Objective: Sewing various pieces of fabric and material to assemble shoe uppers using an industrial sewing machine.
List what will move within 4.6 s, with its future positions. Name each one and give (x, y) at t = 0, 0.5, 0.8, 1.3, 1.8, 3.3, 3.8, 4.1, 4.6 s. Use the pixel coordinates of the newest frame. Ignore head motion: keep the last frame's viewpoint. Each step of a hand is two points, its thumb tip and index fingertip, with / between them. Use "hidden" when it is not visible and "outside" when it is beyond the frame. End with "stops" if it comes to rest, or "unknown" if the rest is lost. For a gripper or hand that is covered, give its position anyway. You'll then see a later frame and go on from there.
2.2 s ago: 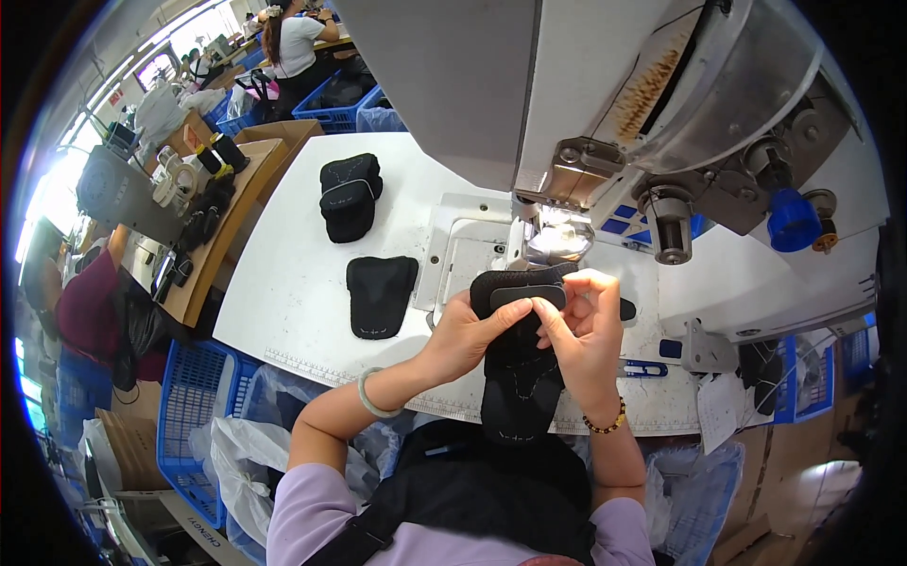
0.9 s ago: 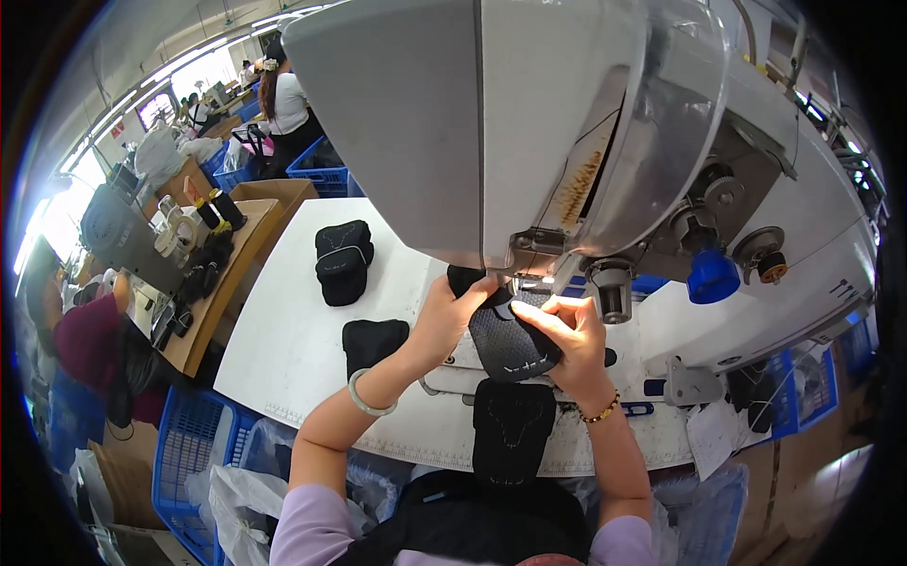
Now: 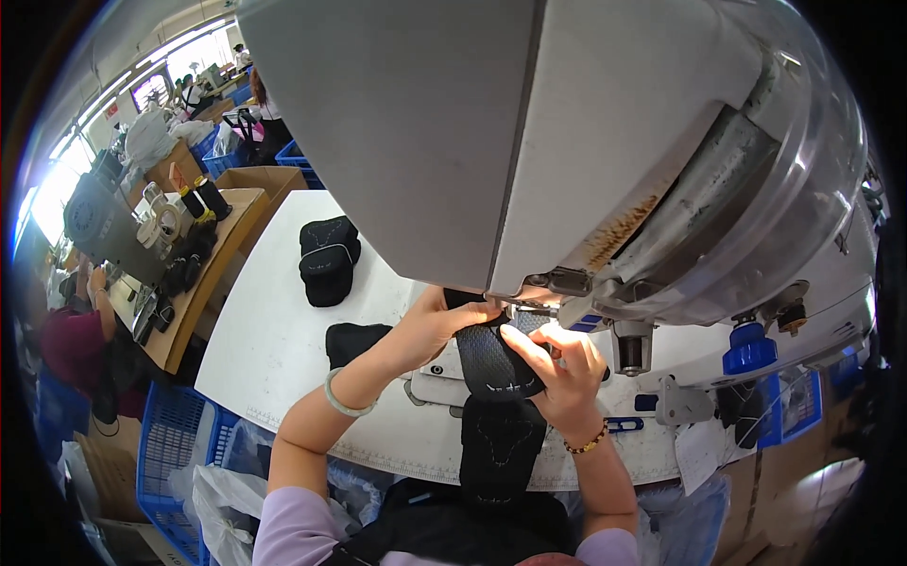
black mesh shoe tongue: (493, 347) (492, 337) (495, 335) (497, 331) (499, 327) (479, 336) (508, 335) (510, 340) (506, 331)
small dark overlay patch: (497, 320) (489, 316) (488, 317) (469, 313) (463, 323) (486, 336) (517, 341) (520, 345) (511, 331)
left hand: (487, 309)/(494, 297) (482, 295)/(492, 284) (476, 302)/(489, 300) (481, 308)/(493, 310) (472, 331)/(477, 325) (431, 333)/(428, 323) (478, 361)/(506, 343) (483, 369)/(506, 346) (474, 336)/(500, 321)
right hand: (514, 369)/(508, 335) (539, 365)/(519, 338) (557, 356)/(537, 335) (563, 336)/(568, 333) (554, 326)/(563, 302) (541, 362)/(526, 355) (552, 351)/(544, 352) (542, 362)/(539, 361) (528, 360)/(518, 350)

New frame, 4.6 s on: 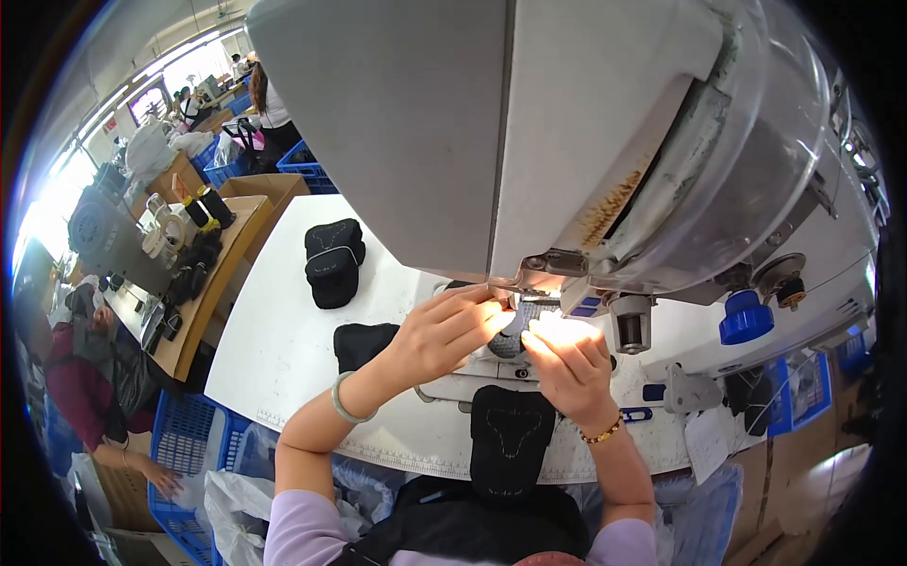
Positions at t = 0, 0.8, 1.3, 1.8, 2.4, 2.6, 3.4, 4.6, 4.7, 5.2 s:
black mesh shoe tongue: (510, 323) (505, 316) (511, 315) (513, 318) (483, 328) (497, 339) (515, 335) (485, 306) (477, 302) (473, 320)
small dark overlay patch: (516, 323) (508, 307) (517, 311) (513, 315) (492, 316) (496, 329) (518, 328) hidden hidden (490, 309)
left hand: (479, 329)/(504, 313) (478, 307)/(492, 299) (476, 319)/(498, 307) (476, 332)/(489, 313) (465, 333)/(494, 308) (462, 348)/(498, 320) (483, 344)/(504, 314) (456, 276)/(461, 260) (472, 272)/(478, 262) (481, 292)/(495, 284)
right hand: (534, 352)/(523, 342) (526, 336)/(523, 317) (514, 344)/(514, 331) (522, 341)/(520, 328) (526, 334)/(528, 317) (510, 355)/(516, 348) (528, 362)/(525, 358) (524, 333)/(525, 315) stops

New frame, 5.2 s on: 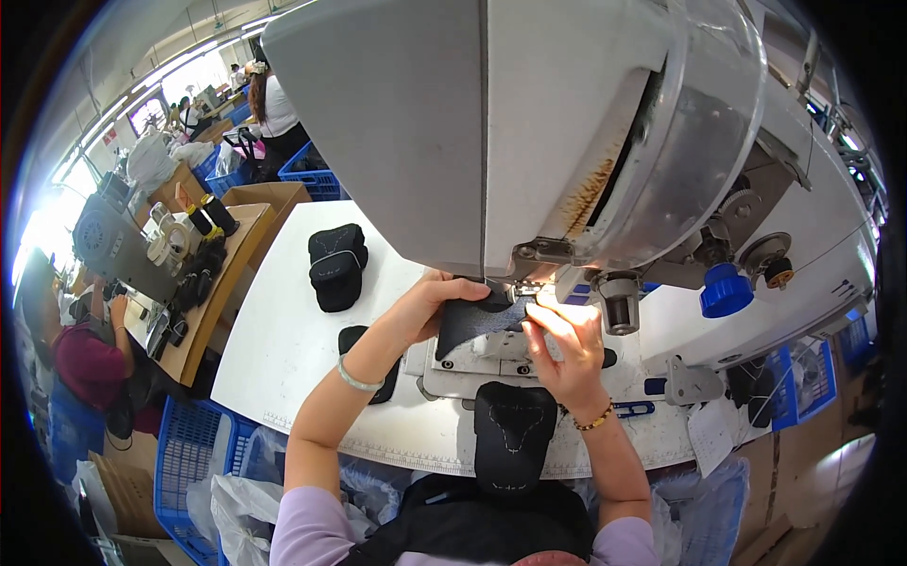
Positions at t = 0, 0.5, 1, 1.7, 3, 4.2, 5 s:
black mesh shoe tongue: (476, 317) (490, 336) (493, 333) (517, 337) (501, 324) (371, 356) (371, 356)
small dark overlay patch: (492, 306) (495, 321) (495, 322) (498, 325) (494, 304) (371, 350) (371, 350)
black mesh shoe tongue: (513, 434) (513, 434) (513, 434) (513, 434) (513, 434) (515, 436) (515, 382)
small dark overlay patch: hidden hidden hidden hidden hidden (587, 354) (518, 358)
left hand: (483, 289)/(497, 282) (482, 311)/(492, 315) (482, 309)/(489, 303) (518, 324)/(519, 313) (483, 291)/(496, 286) (498, 424)/(499, 390) (512, 364)/(523, 352)
right hand: (525, 332)/(526, 315) (519, 350)/(505, 338) (531, 349)/(514, 336) (548, 343)/(548, 317) (558, 337)/(543, 321) (602, 361)/(607, 354) (536, 364)/(559, 337)

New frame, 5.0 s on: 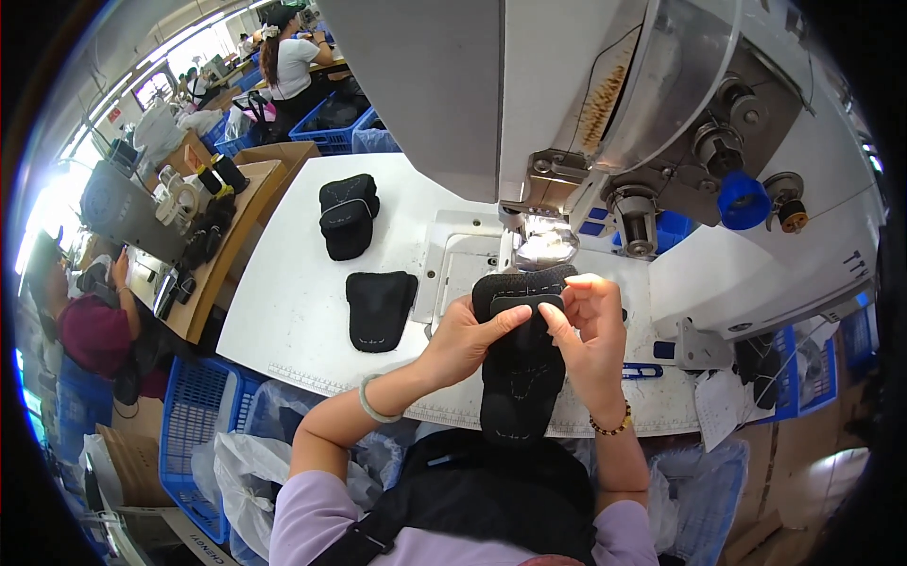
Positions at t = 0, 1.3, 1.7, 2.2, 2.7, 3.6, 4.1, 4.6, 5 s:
black mesh shoe tongue: (523, 325) (495, 314) (514, 272) (517, 277) (513, 274) (521, 264) stops
small dark overlay patch: (527, 303) (502, 280) (511, 248) (516, 255) (515, 251) (516, 246) (495, 235) (492, 246) (485, 256)
left hand: (521, 308)/(532, 298) (488, 278)/(498, 275) (503, 226)/(512, 225) (503, 233)/(510, 234) (506, 238)/(516, 236) (506, 235)/(514, 238) (506, 239)/(513, 242) (505, 241)/(512, 226) (504, 250)/(507, 239)
right hand: (545, 310)/(569, 283) (533, 327)/(512, 312) (528, 289)/(528, 256) (524, 303)/(528, 260) (546, 292)/(530, 257) (572, 287)/(561, 264) (582, 280)/(571, 260) (588, 261)/(594, 239) (575, 251)/(582, 254)

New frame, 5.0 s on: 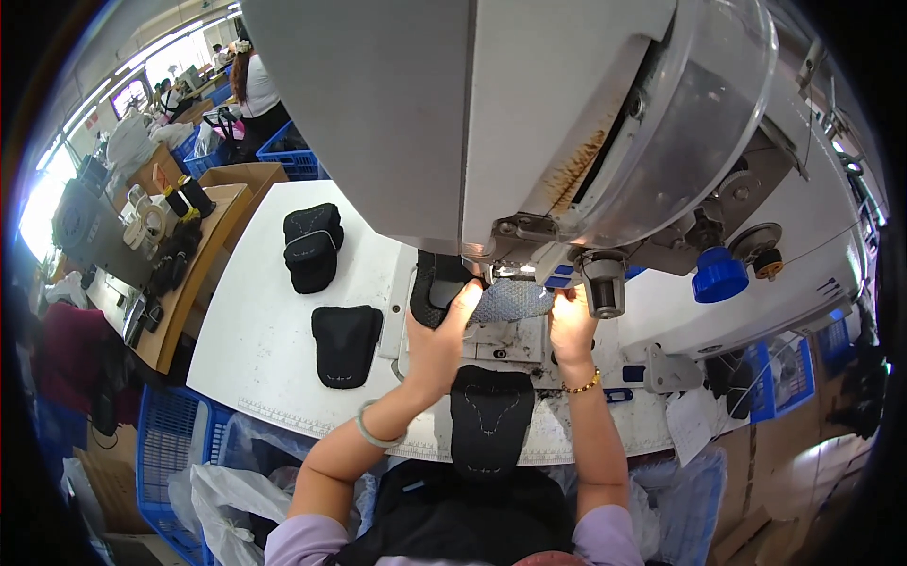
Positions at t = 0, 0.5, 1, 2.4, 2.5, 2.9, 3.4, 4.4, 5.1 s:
black mesh shoe tongue: (485, 297) (473, 299) (470, 306) (493, 309) (493, 310) (494, 300) (480, 297) (497, 293) (461, 300)
small dark overlay patch: (449, 293) (456, 299) (467, 309) (500, 314) (501, 314) (500, 301) (483, 289) (500, 287) (466, 290)
left hand: (469, 290)/(472, 278) (457, 277)/(469, 271) (468, 294)/(471, 286) (475, 336)/(490, 317) (473, 333)/(489, 313) (466, 312)/(485, 294) (453, 296)/(472, 281) (454, 306)/(475, 291) (446, 309)/(468, 281)
right hand: (541, 283)/(548, 286) (550, 286)/(563, 275) (551, 294)/(567, 276) (525, 333)/(523, 328) (523, 331)/(522, 326) (519, 324)/(514, 314) (501, 320)/(499, 303) (499, 321)/(498, 303) (505, 311)/(507, 296)

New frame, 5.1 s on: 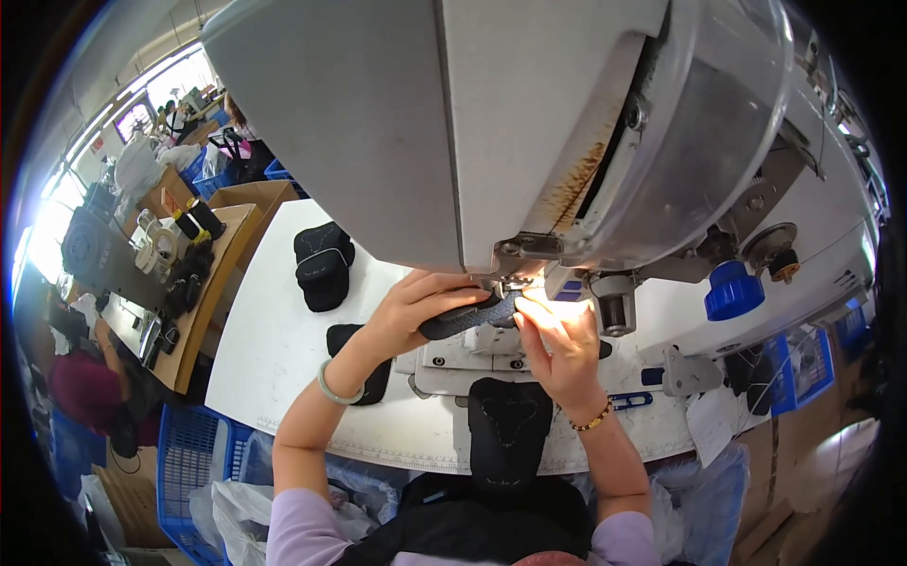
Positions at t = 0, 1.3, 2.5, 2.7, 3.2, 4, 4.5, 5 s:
black mesh shoe tongue: (475, 314) (508, 327) (461, 298) (459, 299) (469, 316) (479, 329) (510, 332) (502, 332)
small dark overlay patch: (479, 304) (507, 318) hidden hidden (484, 296) (482, 322) (491, 319) (480, 314)
left hand: (460, 324)/(480, 295) (474, 332)/(492, 303) (471, 264)/(474, 251) (476, 273)/(484, 261) (472, 287)/(479, 283) (475, 307)/(482, 294) (511, 327)/(510, 318) (500, 311)/(496, 299)
right hand: (520, 323)/(521, 308) (523, 347)/(514, 339) (519, 327)/(518, 308) (520, 325)/(521, 305) (522, 329)/(521, 309) (519, 353)/(501, 339) (541, 342)/(547, 319) (548, 337)/(541, 320)

